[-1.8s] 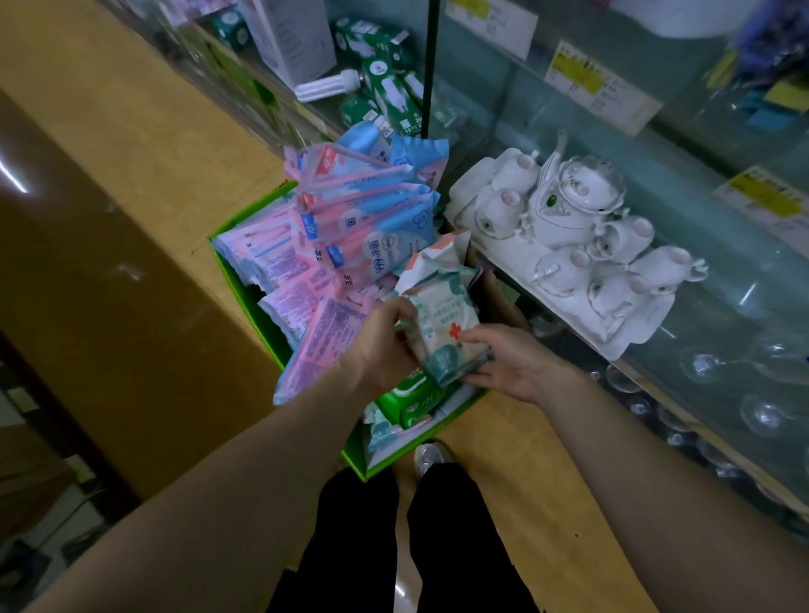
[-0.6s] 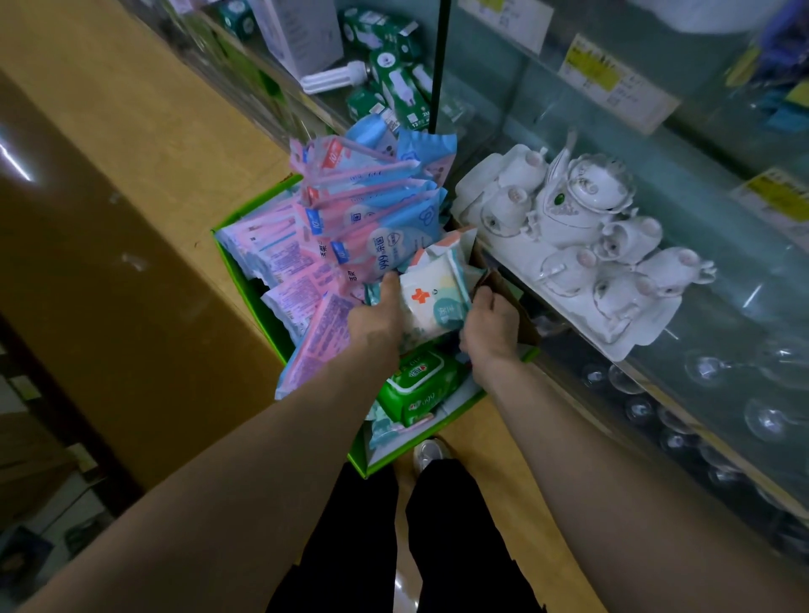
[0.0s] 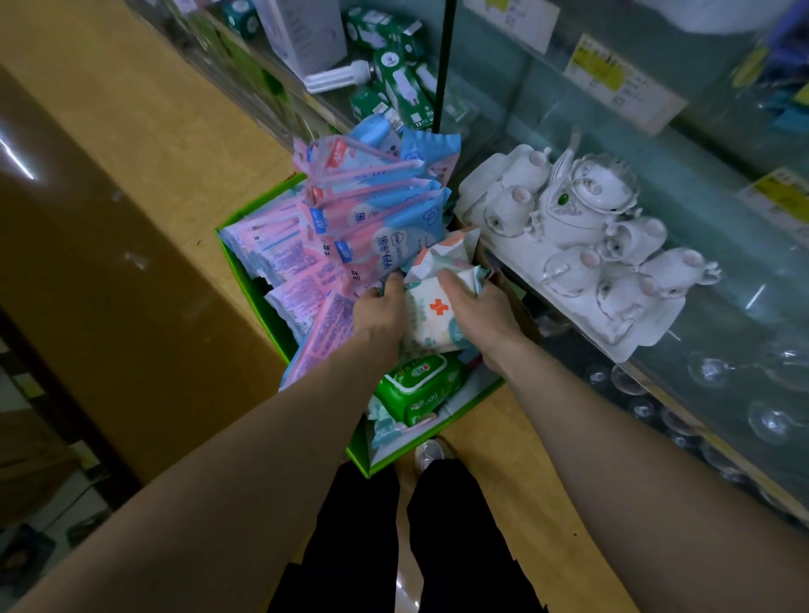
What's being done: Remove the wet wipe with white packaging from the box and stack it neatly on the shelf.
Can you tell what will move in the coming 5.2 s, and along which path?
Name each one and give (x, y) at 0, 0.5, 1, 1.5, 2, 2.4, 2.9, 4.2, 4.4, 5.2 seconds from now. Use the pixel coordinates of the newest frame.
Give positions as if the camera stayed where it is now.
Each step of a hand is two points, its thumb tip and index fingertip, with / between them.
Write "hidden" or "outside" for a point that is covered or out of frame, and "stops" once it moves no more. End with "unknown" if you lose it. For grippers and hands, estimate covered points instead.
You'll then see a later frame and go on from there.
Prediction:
pair of white and teal wet wipe packs: (436, 312) (429, 305) (421, 271) (320, 106) hidden hidden hidden hidden hidden hidden
left hand: (397, 270)/(392, 289) (373, 272)/(379, 288) (457, 230)/(413, 246) (301, 17)/(317, 117) unknown
right hand: (437, 270)/(443, 288) (447, 255)/(451, 268) (446, 178)/(427, 219) (319, 43)/(336, 88) unknown

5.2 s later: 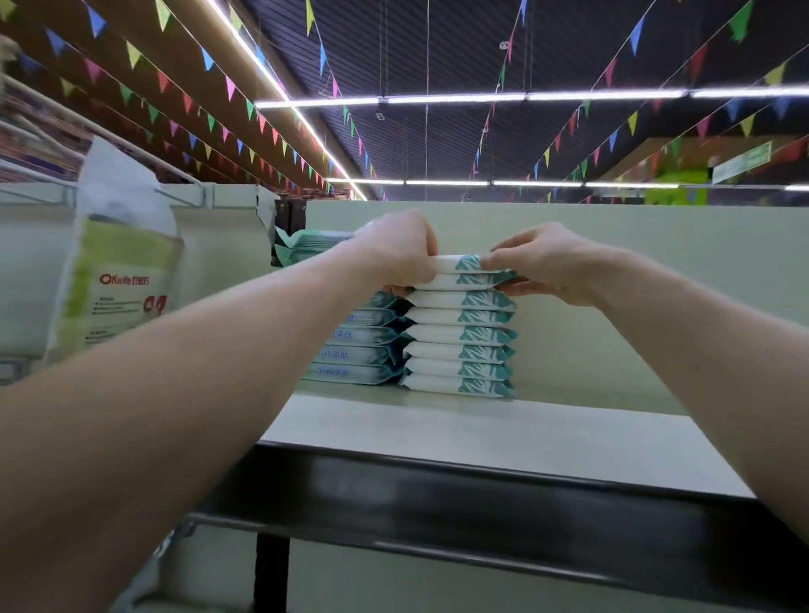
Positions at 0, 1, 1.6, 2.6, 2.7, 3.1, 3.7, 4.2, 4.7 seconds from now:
left hand: (425, 265)/(435, 262) (424, 261)/(442, 254) (440, 255)/(439, 250) (447, 282)/(428, 254) (445, 280)/(426, 259) (433, 276)/(423, 261) (486, 270)/(473, 257) (699, 334)/(678, 315) unknown
right hand: (479, 263)/(485, 266) (498, 282)/(481, 253) (486, 274)/(471, 251) (494, 276)/(472, 260) (495, 273)/(473, 258) (498, 274)/(474, 264) (531, 287)/(506, 270) (808, 376)/(762, 330) unknown

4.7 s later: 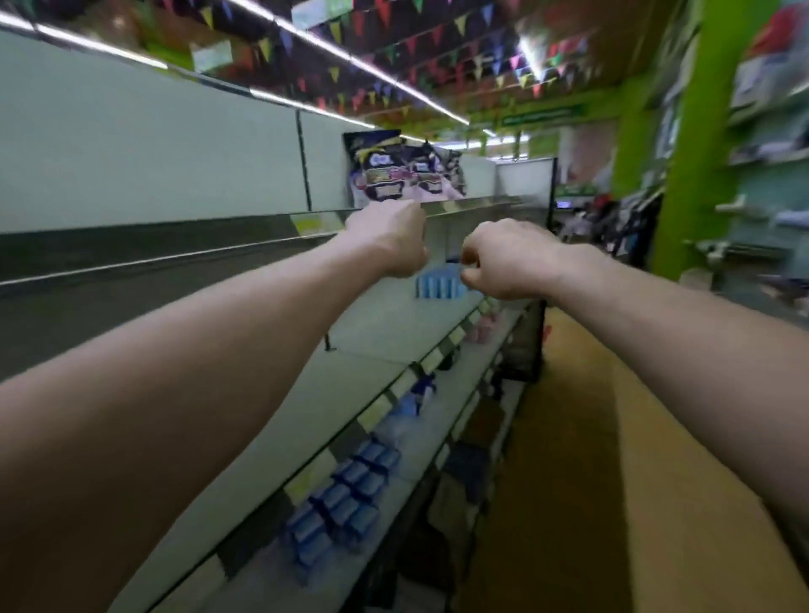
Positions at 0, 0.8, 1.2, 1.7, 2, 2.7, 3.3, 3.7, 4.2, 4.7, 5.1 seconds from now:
left hand: (424, 243)/(419, 240) outside outside outside outside outside outside outside outside outside outside
right hand: (464, 269)/(467, 266) outside outside outside outside outside outside outside outside outside outside

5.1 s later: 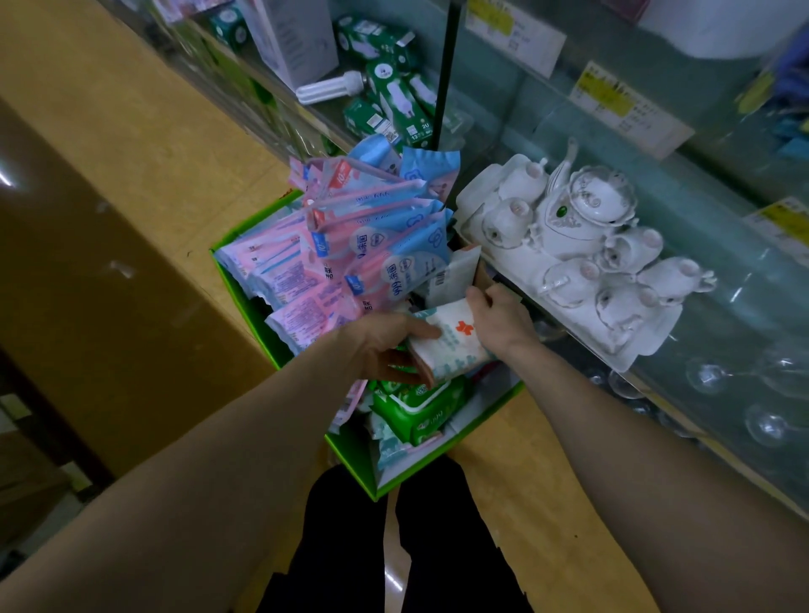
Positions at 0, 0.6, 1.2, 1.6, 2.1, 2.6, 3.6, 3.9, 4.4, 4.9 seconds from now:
pair of white and teal wet wipe packs: (451, 339) (454, 314) (268, 95) hidden hidden hidden hidden hidden hidden hidden
left hand: (440, 340)/(435, 340) (478, 278)/(454, 303) (273, 35)/(288, 122) unknown
right hand: (472, 283)/(476, 300) (457, 244)/(456, 270) (303, 73)/(292, 125) unknown

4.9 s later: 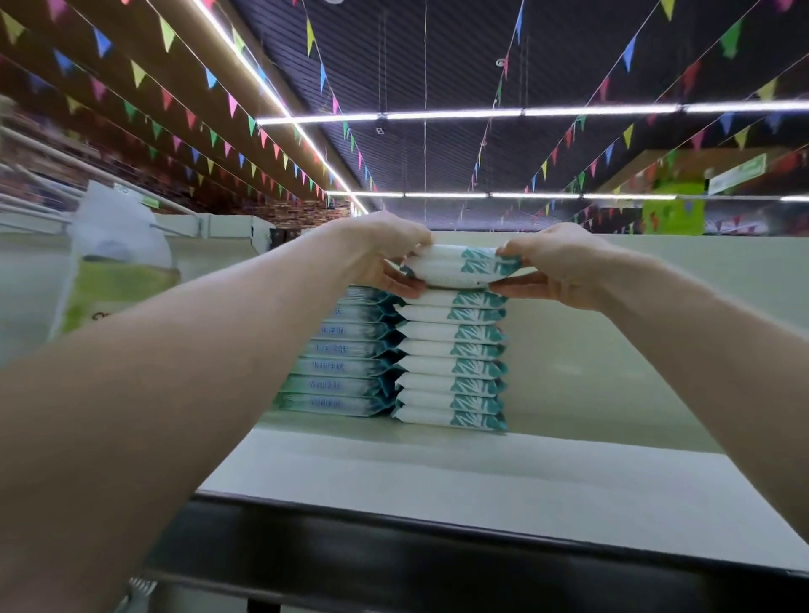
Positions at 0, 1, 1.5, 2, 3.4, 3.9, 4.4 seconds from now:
left hand: (433, 240)/(423, 252) (435, 267)/(431, 255) (412, 258)/(428, 263) (440, 253)/(425, 268) (432, 290)/(436, 243) (422, 309)/(434, 247) (415, 304)/(427, 247)
right hand: (494, 251)/(498, 262) (489, 276)/(485, 266) (479, 253)/(475, 259) (440, 252)/(447, 266) (459, 279)/(475, 233) (484, 415)/(482, 407) (471, 408)/(464, 393)

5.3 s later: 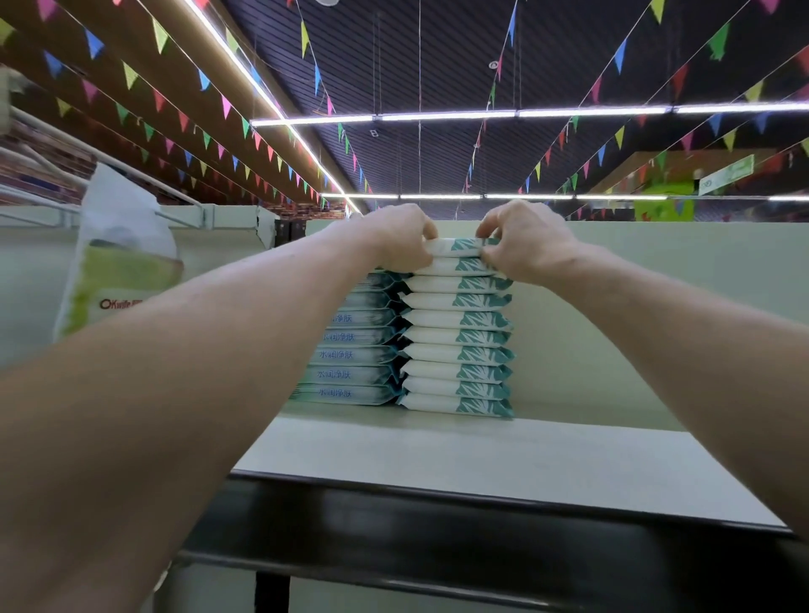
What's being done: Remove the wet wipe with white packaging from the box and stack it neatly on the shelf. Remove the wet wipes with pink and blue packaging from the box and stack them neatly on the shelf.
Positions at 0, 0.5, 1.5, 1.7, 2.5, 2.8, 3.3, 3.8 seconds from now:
left hand: (430, 255)/(438, 233) (426, 250)/(428, 247) (728, 284)/(732, 254) (786, 292)/(797, 259) outside unknown
right hand: (485, 244)/(473, 236) (472, 262)/(470, 250) outside/(795, 283) outside outside unknown

